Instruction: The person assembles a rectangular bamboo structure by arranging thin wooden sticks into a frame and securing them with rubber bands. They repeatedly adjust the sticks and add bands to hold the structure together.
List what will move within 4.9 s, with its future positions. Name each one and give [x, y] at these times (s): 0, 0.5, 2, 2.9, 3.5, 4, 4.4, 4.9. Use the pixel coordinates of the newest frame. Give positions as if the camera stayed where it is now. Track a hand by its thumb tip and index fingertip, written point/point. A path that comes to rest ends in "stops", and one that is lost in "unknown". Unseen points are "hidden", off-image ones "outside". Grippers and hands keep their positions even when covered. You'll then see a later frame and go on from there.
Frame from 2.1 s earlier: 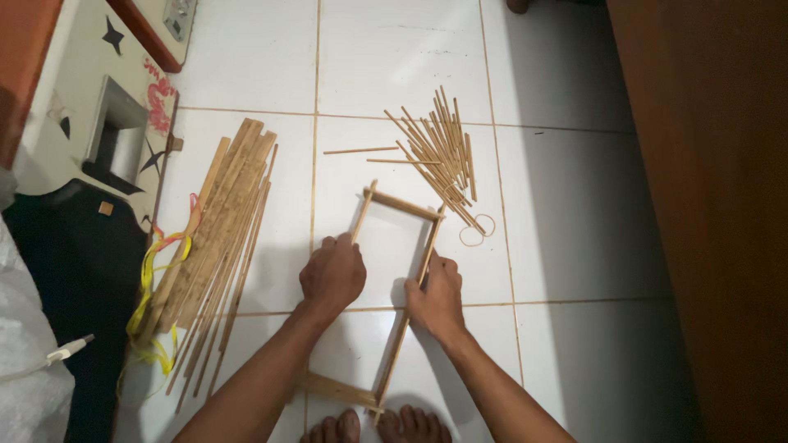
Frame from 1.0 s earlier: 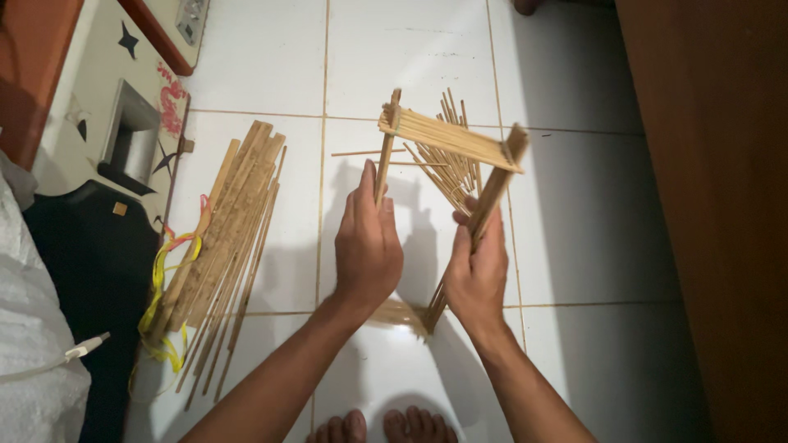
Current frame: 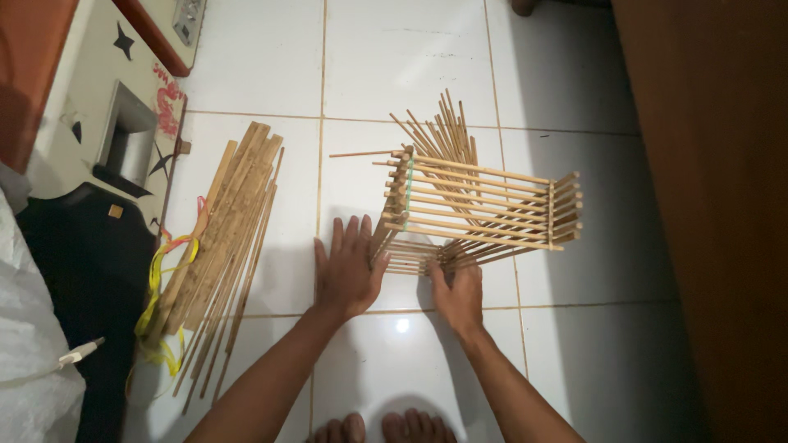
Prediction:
rectangular bamboo stick frame with rubber bands: [468, 212] [533, 236] [430, 346] [390, 338] stops
left hand: [386, 257]/[363, 218] [388, 272]/[360, 227] [390, 274]/[354, 234] [406, 262]/[406, 235] [404, 243]/[404, 240] [406, 245]/[407, 240] stops
right hand: [431, 261]/[440, 259] [440, 260]/[443, 258] [443, 262]/[452, 237] [426, 276]/[440, 232] [442, 248]/[430, 232] [421, 252]/[422, 235] [426, 251]/[424, 238] [429, 252]/[426, 239]

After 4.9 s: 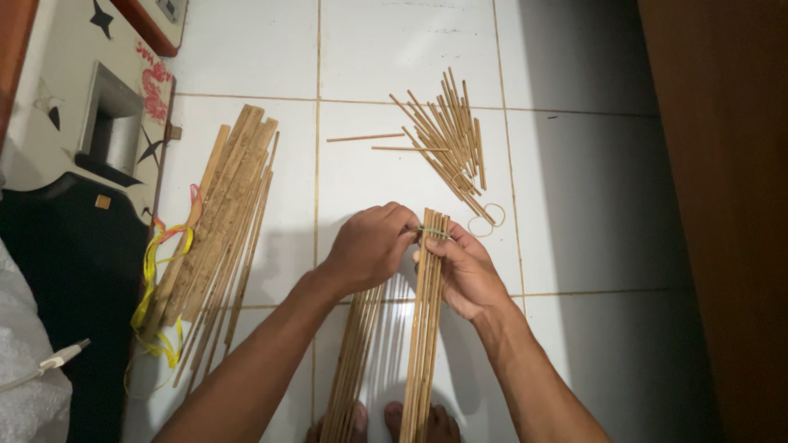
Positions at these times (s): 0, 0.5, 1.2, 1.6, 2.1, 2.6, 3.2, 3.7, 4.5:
rectangular bamboo stick frame with rubber bands: [392, 326] [391, 326] [390, 326] [385, 320] [368, 321] [368, 321] [365, 321] stops
left hand: [412, 235]/[410, 231] [414, 235]/[419, 230] [413, 232]/[403, 214] [407, 224]/[408, 210] [389, 214]/[397, 200] [401, 204]/[401, 206] [404, 220]/[398, 210] [398, 199]/[407, 212] [404, 245]/[374, 224]
right hand: [430, 241]/[428, 227] [433, 241]/[434, 226] [429, 242]/[430, 224] [447, 220]/[433, 216] [423, 224]/[409, 221] [427, 225]/[410, 220] [425, 228]/[414, 227] [440, 219]/[420, 229] [454, 228]/[439, 225]

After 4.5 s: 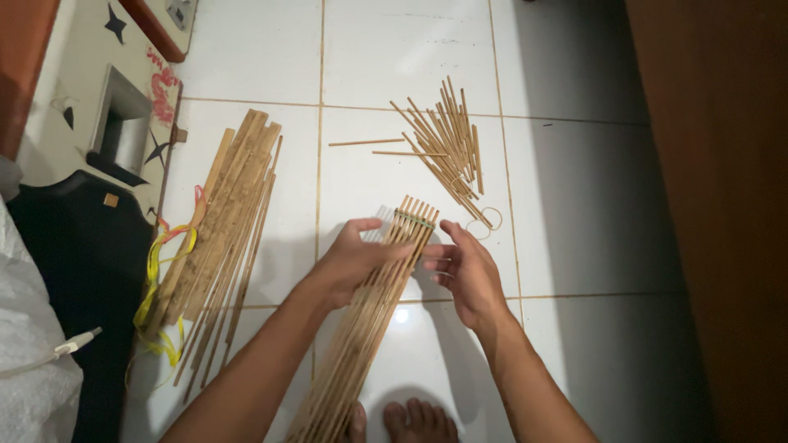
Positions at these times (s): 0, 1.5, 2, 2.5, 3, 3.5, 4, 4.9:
rectangular bamboo stick frame with rubber bands: [363, 320] [356, 276] [358, 274] [357, 271] [361, 269] stops
left hand: [406, 247]/[376, 227] [404, 250]/[416, 239] [409, 253]/[420, 243] [415, 253]/[416, 241] [430, 212]/[419, 225] [436, 207]/[434, 211] stops
right hand: [455, 232]/[440, 229] [404, 271]/[430, 208] [406, 271]/[435, 214] [450, 267]/[464, 187] [470, 228]/[463, 236] [451, 234]/[450, 236] [454, 226]/[454, 231] [443, 224]/[462, 213]

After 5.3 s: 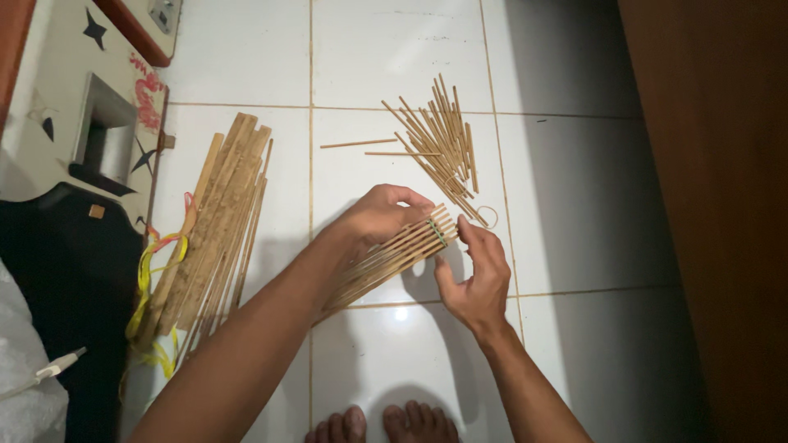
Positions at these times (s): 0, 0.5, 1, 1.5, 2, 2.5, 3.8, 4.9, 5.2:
left hand: [430, 210]/[430, 214] [428, 218]/[435, 218] [432, 246]/[420, 200] [431, 246]/[421, 207] [430, 247]/[421, 207] [430, 246]/[420, 204] [430, 227]/[410, 205] [432, 245]/[424, 207] [432, 245]/[428, 207]
right hand: [440, 256]/[462, 216] [436, 246]/[457, 216] [436, 246]/[457, 216] [444, 244]/[455, 218] [437, 242]/[463, 213] [441, 237]/[454, 211] [433, 230]/[447, 210] [435, 255]/[458, 214] [442, 244]/[450, 223]

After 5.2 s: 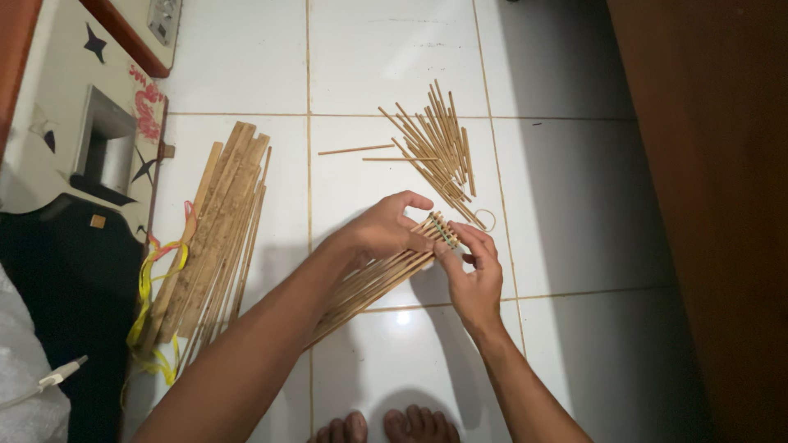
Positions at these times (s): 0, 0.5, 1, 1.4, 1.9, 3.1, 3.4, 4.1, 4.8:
left hand: [430, 248]/[426, 210] [432, 243]/[435, 210] [450, 212]/[443, 225] [446, 217]/[439, 226] [453, 223]/[441, 229] [434, 219]/[441, 213] [433, 233]/[436, 211] [436, 229]/[434, 205] [438, 229]/[432, 209]
right hand: [440, 247]/[449, 225] [447, 240]/[449, 223] [465, 241]/[450, 248] [457, 237]/[450, 241] [455, 238]/[449, 240] [457, 232]/[452, 236] [457, 232]/[450, 235] [447, 221]/[445, 226] [439, 263]/[458, 241]

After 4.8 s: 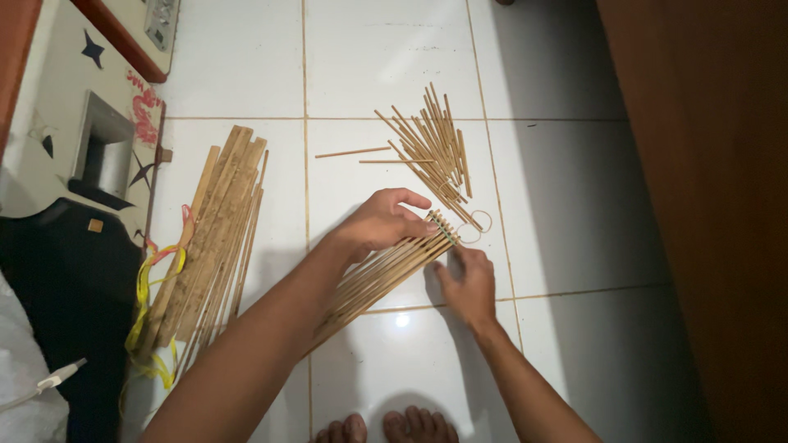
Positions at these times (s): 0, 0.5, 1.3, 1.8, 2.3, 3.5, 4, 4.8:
rectangular bamboo stick frame with rubber bands: [359, 285] [344, 302] [398, 248] [436, 226] [428, 217] [428, 218] [432, 220] [435, 219]
left hand: [433, 230]/[427, 210] [377, 243]/[371, 241] [419, 202]/[430, 187] [430, 185]/[433, 155] [404, 79]/[420, 151] [422, 98]/[420, 131] [427, 101]/[421, 139] [426, 104]/[423, 133]
right hand: [435, 264]/[453, 241] [425, 253]/[441, 246] [451, 202]/[476, 162] [503, 182]/[480, 148] [510, 135]/[459, 140] [470, 102]/[443, 132] [470, 105]/[436, 129] [454, 93]/[437, 128]

